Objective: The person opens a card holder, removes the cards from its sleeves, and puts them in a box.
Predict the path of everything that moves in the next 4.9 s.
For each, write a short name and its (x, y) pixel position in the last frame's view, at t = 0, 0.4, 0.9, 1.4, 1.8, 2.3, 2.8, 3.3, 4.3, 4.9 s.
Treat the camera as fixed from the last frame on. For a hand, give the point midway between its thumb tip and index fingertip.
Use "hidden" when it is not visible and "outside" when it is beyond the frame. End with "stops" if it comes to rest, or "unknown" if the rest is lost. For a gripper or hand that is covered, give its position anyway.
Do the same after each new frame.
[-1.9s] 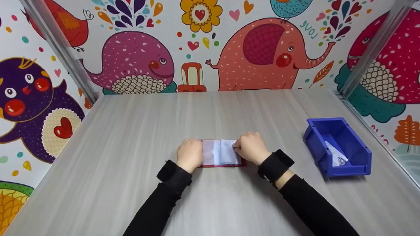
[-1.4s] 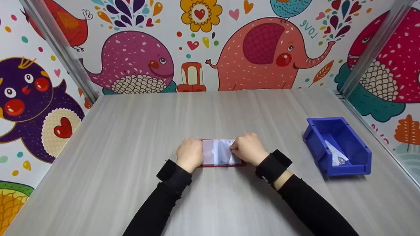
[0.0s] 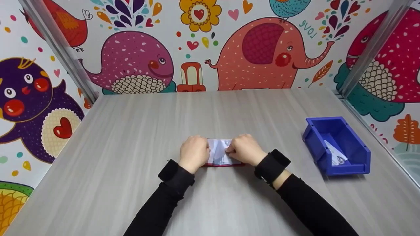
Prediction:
left hand: (207, 153) (216, 155) (219, 161) (214, 160) (213, 160) (210, 159) (204, 157) (200, 157) stops

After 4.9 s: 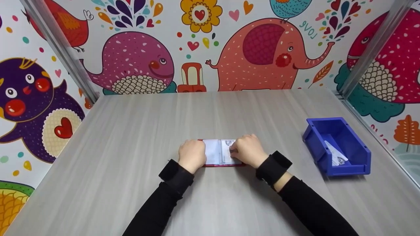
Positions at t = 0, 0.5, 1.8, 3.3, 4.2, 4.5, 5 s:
left hand: (200, 156) (200, 156) (201, 156) (217, 160) (221, 160) stops
right hand: (231, 157) (236, 155) stops

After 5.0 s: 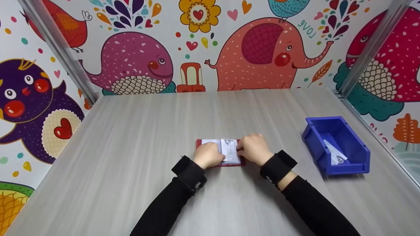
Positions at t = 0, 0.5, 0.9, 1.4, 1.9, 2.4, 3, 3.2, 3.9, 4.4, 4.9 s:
white printed card: (229, 151) (229, 151) (228, 151) (221, 150) (219, 150) (215, 147) (222, 141) (225, 140) (227, 141) (229, 140) (232, 139)
left hand: (220, 159) (220, 159) (218, 160) (209, 160) (207, 159) (201, 157) (209, 153) (212, 153) stops

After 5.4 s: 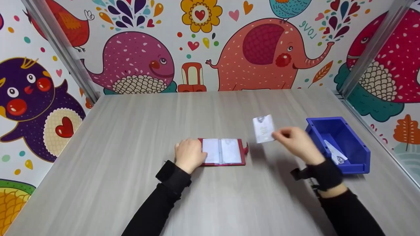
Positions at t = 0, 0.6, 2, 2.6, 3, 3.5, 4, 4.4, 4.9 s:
white printed card: (264, 129) (308, 124) (338, 154) stops
right hand: (273, 140) (318, 136) (352, 146) (329, 140) (298, 139) (273, 140) (253, 144) (245, 145) (239, 146)

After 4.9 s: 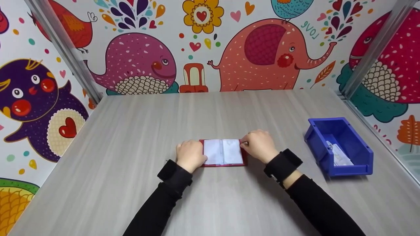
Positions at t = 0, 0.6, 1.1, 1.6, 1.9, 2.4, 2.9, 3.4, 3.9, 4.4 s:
left hand: (203, 158) (203, 158) (203, 158) (203, 158) (203, 158) (202, 159) (202, 159) (207, 156) (220, 155) (226, 159)
right hand: (241, 146) (239, 147) (238, 149) (238, 150) (238, 151) (235, 151) stops

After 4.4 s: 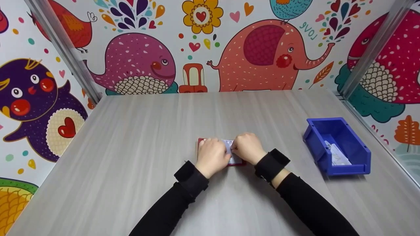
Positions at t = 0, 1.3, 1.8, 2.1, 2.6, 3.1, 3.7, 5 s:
left hand: (225, 158) (221, 159) (218, 158) (215, 157) (209, 154) (203, 155) stops

